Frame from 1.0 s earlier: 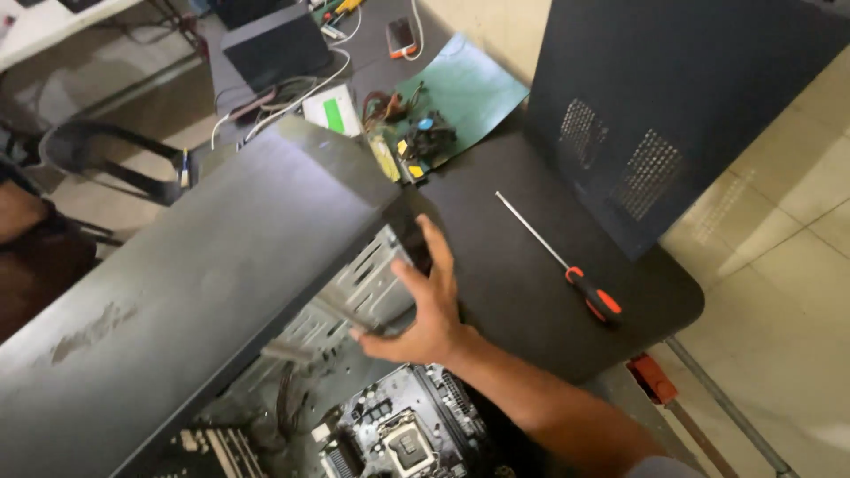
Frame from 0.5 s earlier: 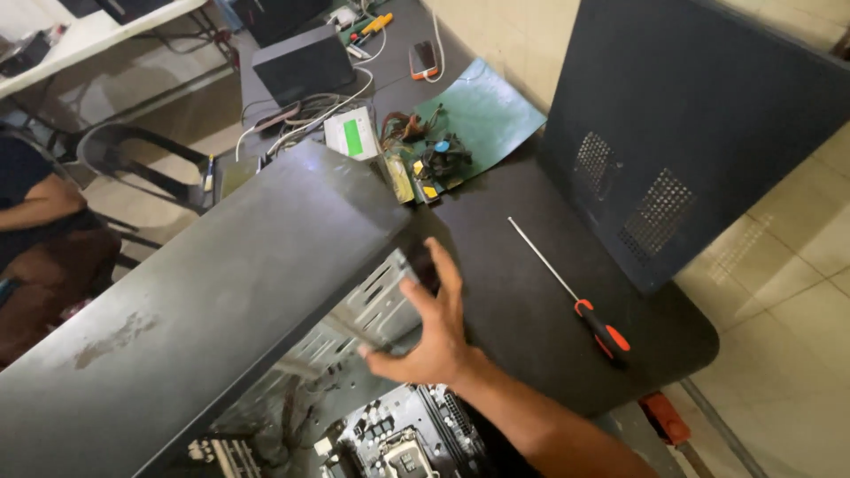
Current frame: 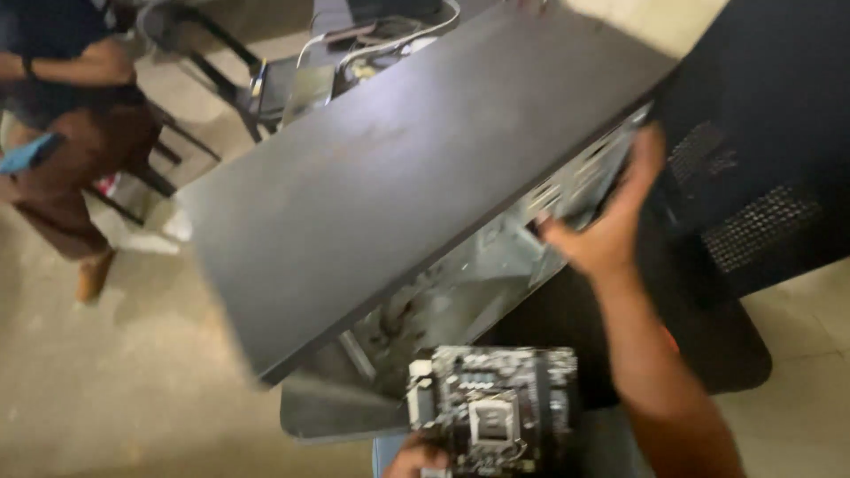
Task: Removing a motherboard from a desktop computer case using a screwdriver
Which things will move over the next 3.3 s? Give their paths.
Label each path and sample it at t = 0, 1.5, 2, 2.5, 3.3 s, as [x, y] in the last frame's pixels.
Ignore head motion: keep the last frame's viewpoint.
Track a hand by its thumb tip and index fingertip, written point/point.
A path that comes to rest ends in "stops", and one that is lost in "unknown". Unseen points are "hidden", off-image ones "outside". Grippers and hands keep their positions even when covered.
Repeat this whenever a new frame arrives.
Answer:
black desktop computer case: [418, 219] [648, 198] [652, 190] [652, 190] [696, 177]
motherboard: [491, 412] hidden hidden [398, 363] [408, 363]
red and black screwdriver: [669, 340] hidden [657, 358] [783, 414] [775, 370]
right hand: [546, 213]/[642, 135] [750, 347]/[714, 314] [670, 304]/[673, 293] [754, 367]/[748, 328] [767, 329]/[792, 357]

